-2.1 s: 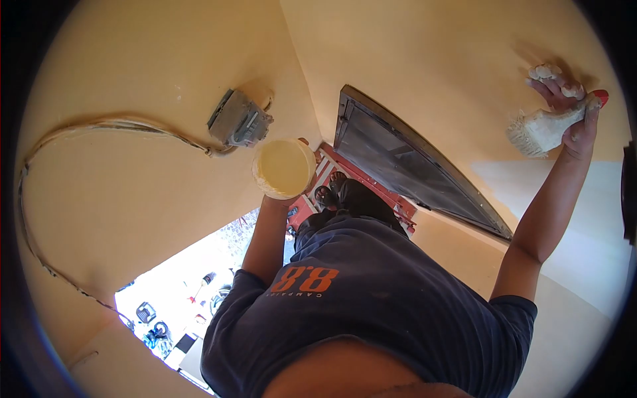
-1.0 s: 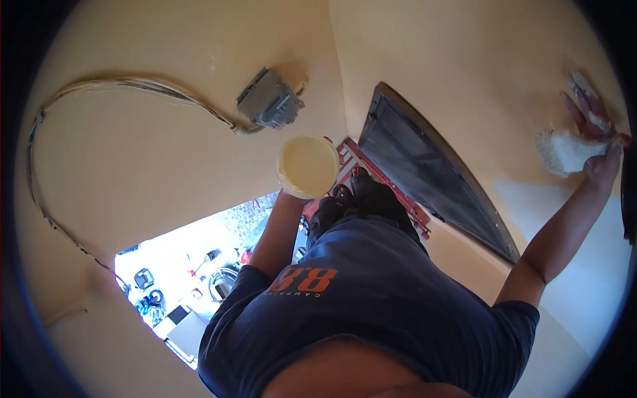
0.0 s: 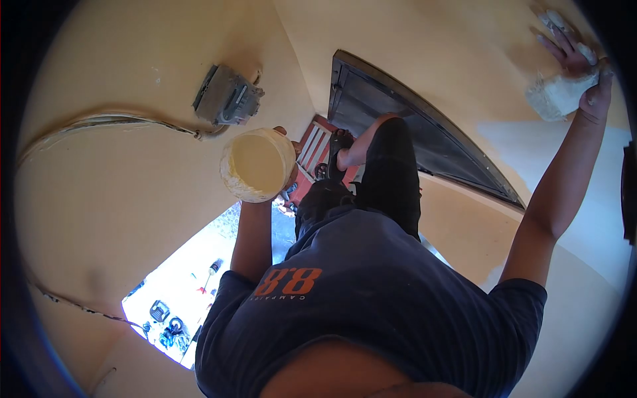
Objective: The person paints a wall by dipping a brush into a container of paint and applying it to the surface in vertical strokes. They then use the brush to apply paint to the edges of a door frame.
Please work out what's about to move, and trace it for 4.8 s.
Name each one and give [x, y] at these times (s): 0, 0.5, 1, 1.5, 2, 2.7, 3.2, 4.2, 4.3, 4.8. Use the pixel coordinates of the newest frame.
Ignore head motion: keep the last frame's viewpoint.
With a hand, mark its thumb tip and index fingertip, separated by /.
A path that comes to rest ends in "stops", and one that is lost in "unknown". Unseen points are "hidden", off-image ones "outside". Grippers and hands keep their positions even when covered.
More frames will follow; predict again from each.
plastic paint container: [258, 165] [267, 147] [286, 129] [313, 121] [330, 119] [395, 120] [385, 123] [376, 132] [374, 135] [393, 121]
paintbrush with red-tipped handle: [569, 92] [570, 90] [566, 86] [556, 83] [559, 84] [570, 77] [566, 76] [558, 74] stops
left hand: [236, 150]/[282, 128] [246, 129]/[292, 115] [262, 106]/[312, 101] [300, 97]/[341, 96] [318, 91]/[356, 93] [384, 100]/[411, 98] [373, 94]/[397, 96] [360, 106]/[402, 117] [359, 110]/[401, 117] [363, 92]/[412, 106]

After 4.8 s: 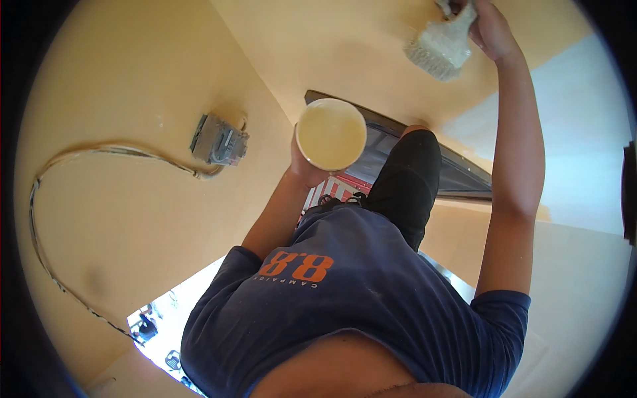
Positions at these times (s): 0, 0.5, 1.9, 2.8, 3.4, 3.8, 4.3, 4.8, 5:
plastic paint container: [330, 134] [338, 125] [277, 149] [277, 138] [286, 136] [294, 126] [313, 126] [319, 136] [327, 134]
paintbrush with red-tipped handle: [450, 37] [452, 37] [469, 61] [461, 65] [460, 72] [467, 73] [455, 64] [458, 85] [449, 87]
left hand: [302, 117]/[344, 119] [310, 111]/[352, 115] [261, 134]/[292, 128] [261, 122]/[298, 119] [274, 116]/[310, 121] [278, 105]/[313, 110] [297, 112]/[325, 114] [298, 121]/[329, 125] [302, 119]/[332, 121]
right hand: outside outside [505, 34]/[489, 31] [493, 25]/[488, 21] [495, 34]/[502, 20] [504, 46]/[502, 37] [493, 31]/[474, 36] [494, 64]/[481, 64] [480, 70]/[470, 70]

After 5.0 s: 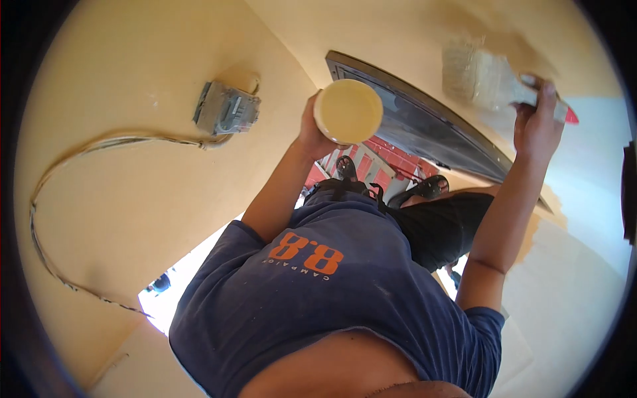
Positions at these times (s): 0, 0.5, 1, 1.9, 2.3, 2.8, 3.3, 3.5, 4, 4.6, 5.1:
plastic paint container: [347, 112] [355, 105] [352, 108] [336, 107] [340, 104] [340, 108] [336, 111] [332, 110] [337, 102] stops
paintbrush with red-tipped handle: [506, 86] [430, 98] [401, 90] [364, 86] [356, 91] [351, 104] [358, 110] [369, 117] [403, 109] [405, 113] [408, 98]
left hand: [317, 93]/[355, 97] [322, 82]/[360, 82] [310, 87]/[360, 82] [294, 97]/[342, 85] [298, 96]/[343, 85] [291, 102]/[340, 85] [288, 103]/[340, 86] [283, 101]/[339, 86] [291, 96]/[340, 86] stops
right hand: [549, 79]/[534, 71] [451, 81]/[458, 83] [400, 63]/[420, 69] [345, 62]/[377, 64] [339, 76]/[368, 75] [336, 94]/[360, 89] [349, 95]/[369, 98] [369, 103]/[384, 102] [441, 115]/[441, 107] [448, 136]/[444, 112] [446, 118]/[445, 106]

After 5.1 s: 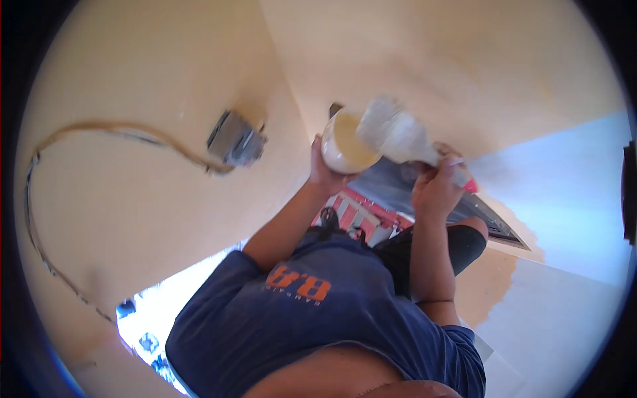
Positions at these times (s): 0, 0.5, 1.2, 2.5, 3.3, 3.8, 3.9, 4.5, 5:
plastic paint container: [348, 142] [359, 136] [377, 142] [390, 136] [411, 140] [426, 139] [430, 138] [443, 129] [441, 131]
paintbrush with red-tipped handle: [413, 142] [436, 155] [443, 168] [457, 155] [491, 156] [533, 157] [552, 157] hidden hidden
left hand: [309, 133]/[352, 132] [330, 124]/[369, 130] [346, 120]/[387, 128] [353, 116]/[396, 126] [375, 113]/[418, 130] [396, 114]/[434, 131] [399, 112]/[436, 130] [408, 98]/[450, 123] [408, 102]/[449, 123]
right hand: [441, 156]/[439, 148] [457, 171]/[453, 156] [445, 198]/[459, 188] [466, 187]/[484, 176] [513, 181]/[507, 168] [552, 190]/[540, 171] [567, 189]/[556, 170] unknown

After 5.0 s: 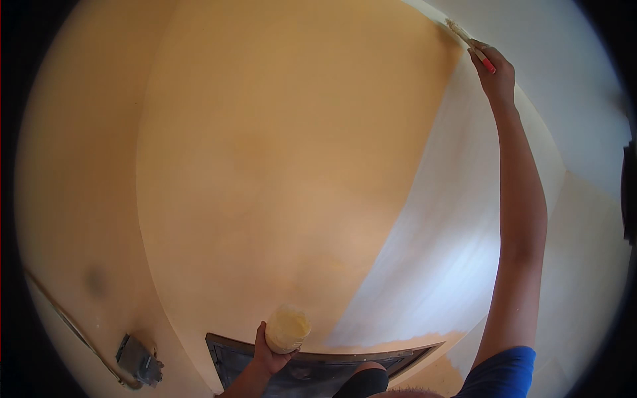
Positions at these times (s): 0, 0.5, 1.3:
paintbrush with red-tipped handle: [470, 43] [481, 65] [476, 28]
right hand: [472, 52]/[475, 42] [485, 74]/[485, 65] [479, 29]/[477, 26]

